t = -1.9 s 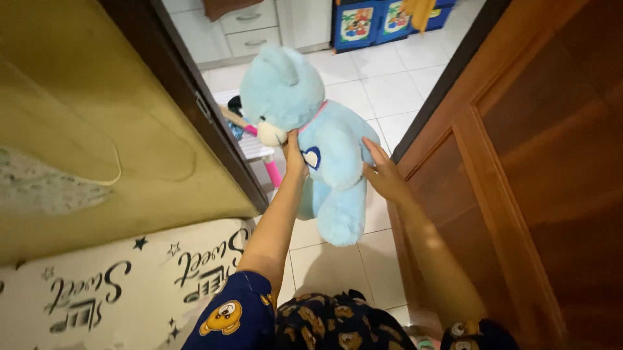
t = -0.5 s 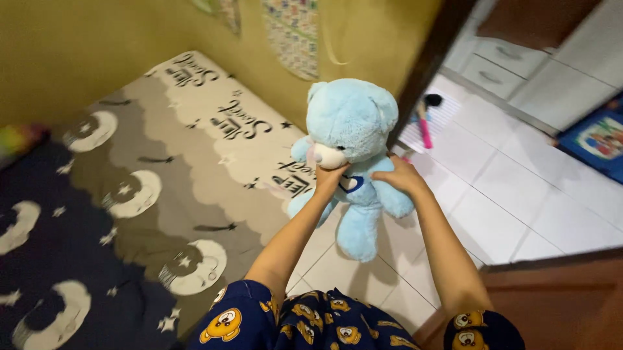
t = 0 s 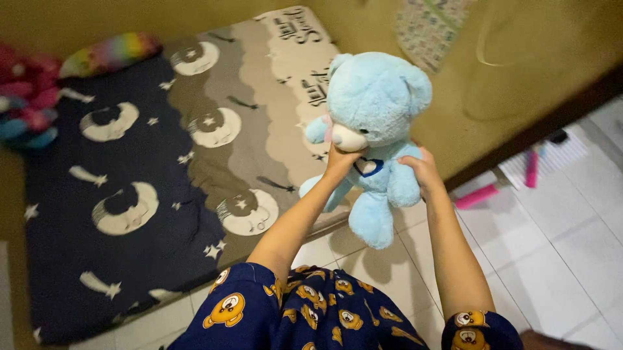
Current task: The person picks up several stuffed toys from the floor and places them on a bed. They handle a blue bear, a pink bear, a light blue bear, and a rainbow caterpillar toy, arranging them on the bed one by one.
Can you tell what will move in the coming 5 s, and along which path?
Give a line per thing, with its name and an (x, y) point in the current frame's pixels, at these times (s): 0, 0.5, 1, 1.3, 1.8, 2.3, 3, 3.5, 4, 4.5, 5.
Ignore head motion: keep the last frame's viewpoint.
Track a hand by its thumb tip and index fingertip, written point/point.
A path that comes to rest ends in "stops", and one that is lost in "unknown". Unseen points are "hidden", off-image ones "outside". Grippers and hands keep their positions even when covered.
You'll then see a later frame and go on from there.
light blue teddy bear: (372, 144) (328, 123) (312, 114) (289, 125) (235, 147) (154, 161) (81, 151) (69, 108) (34, 52) outside outside
left hand: (372, 149)/(349, 129) (303, 135)/(295, 118) (262, 121)/(241, 130) (241, 143)/(230, 136) (175, 166)/(177, 154) (104, 156)/(81, 160) (11, 151)/(4, 170) (26, 109)/(21, 124) outside outside outside
right hand: (395, 159)/(403, 152) (359, 133)/(361, 124) (342, 111)/(334, 101) (324, 119)/(307, 104) (269, 127)/(251, 119) (188, 146)/(169, 133) (98, 118)/(109, 127) (68, 64)/(80, 87) (40, 22)/(53, 46) outside outside

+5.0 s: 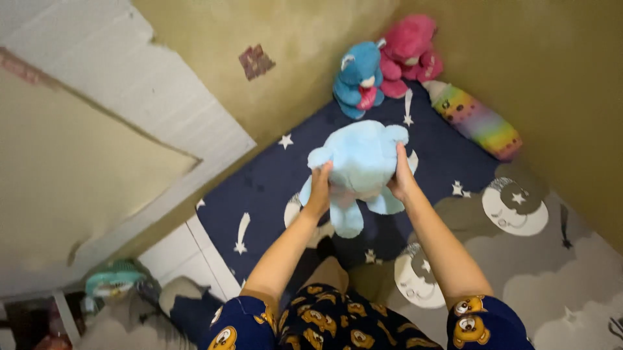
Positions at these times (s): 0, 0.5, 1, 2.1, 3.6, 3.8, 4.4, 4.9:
light blue teddy bear: (357, 170) (343, 141) (336, 132) (327, 131) (317, 121) stops
left hand: (335, 153)/(331, 153) (309, 103)/(299, 112) (300, 86)/(295, 95) (311, 94)/(304, 97) (303, 91)/(292, 99) (303, 92)/(292, 101) (311, 90)/(298, 96) (312, 96)/(297, 101)
right hand: (401, 135)/(388, 152) (368, 86)/(357, 107) (351, 66)/(348, 90) (341, 80)/(340, 93) (319, 74)/(325, 77) (318, 72)/(325, 77) (319, 87)/(323, 72) (320, 89)/(323, 75)

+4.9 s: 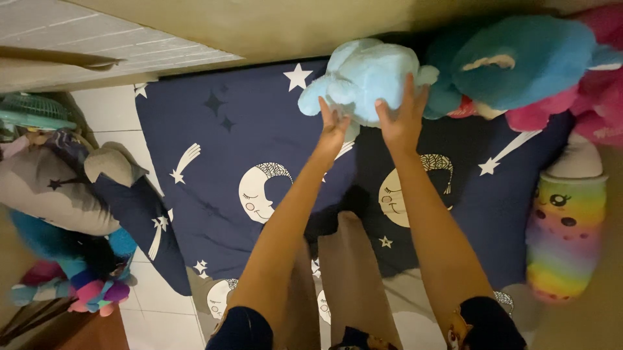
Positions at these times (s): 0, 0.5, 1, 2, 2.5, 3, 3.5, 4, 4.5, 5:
light blue teddy bear: (368, 84) (365, 88) (362, 96) (362, 96) (362, 96) (362, 96) (362, 96) (362, 96) (362, 96) hidden
left hand: (347, 119)/(315, 99) (322, 119)/(305, 105) (285, 138)/(275, 114) (68, 264)/(69, 216) outside outside outside outside outside outside
right hand: (380, 101)/(410, 77) (380, 113)/(419, 82) (377, 137)/(419, 102) (224, 219)/(229, 163) outside outside outside outside outside outside

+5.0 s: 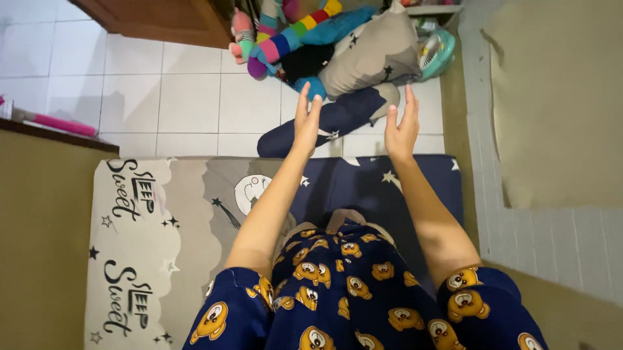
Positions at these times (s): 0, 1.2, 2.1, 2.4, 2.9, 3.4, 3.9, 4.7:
left hand: (318, 96)/(306, 80) outside outside outside outside outside outside outside
right hand: (395, 107)/(408, 86) (268, 5)/outside outside outside outside outside outside outside

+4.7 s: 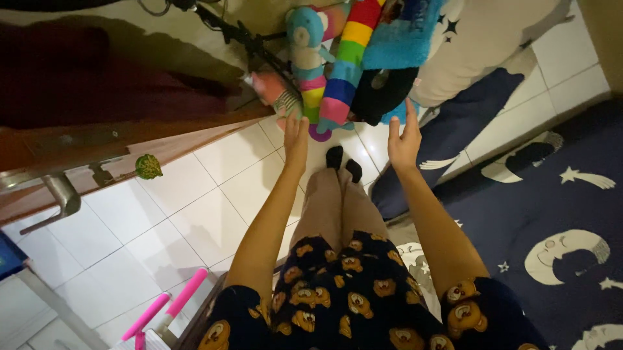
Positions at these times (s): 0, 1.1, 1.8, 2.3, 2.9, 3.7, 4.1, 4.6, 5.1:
rainbow striped caterpillar plush: (349, 56) (349, 56) (349, 56) (345, 64) (349, 59) (364, 69) (383, 82) (438, 97) (501, 134)
left hand: (304, 113)/(294, 109) (318, 80)/(309, 81) (327, 75)/(323, 76) (334, 83)/(323, 84) (341, 84)/(329, 87) (369, 82)/(349, 86) (394, 90)/(374, 93) (444, 103)/(432, 103) (520, 144)/(506, 147)
right hand: (396, 117)/(407, 98) (366, 93)/(375, 80) (351, 90)/(360, 86) (337, 82)/(350, 83) (339, 86)/(350, 81) (364, 119)/(376, 103) (382, 149)/(400, 130) (430, 197)/(453, 182) (493, 262)/(536, 254)

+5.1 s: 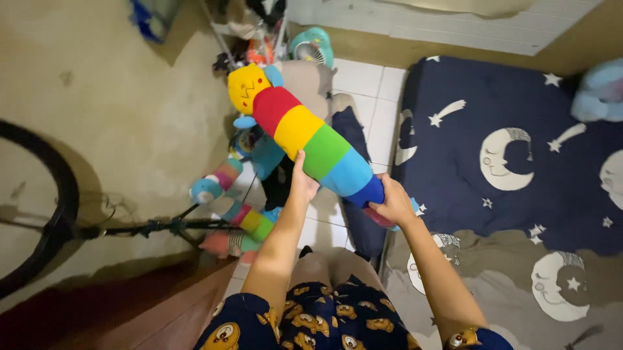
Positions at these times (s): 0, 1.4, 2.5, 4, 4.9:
rainbow striped caterpillar plush: (317, 146) outside outside outside outside
left hand: (301, 144)/(312, 150) (567, 105)/(554, 124) outside outside outside
right hand: (369, 204)/(376, 179) (568, 225)/(621, 198) outside outside outside

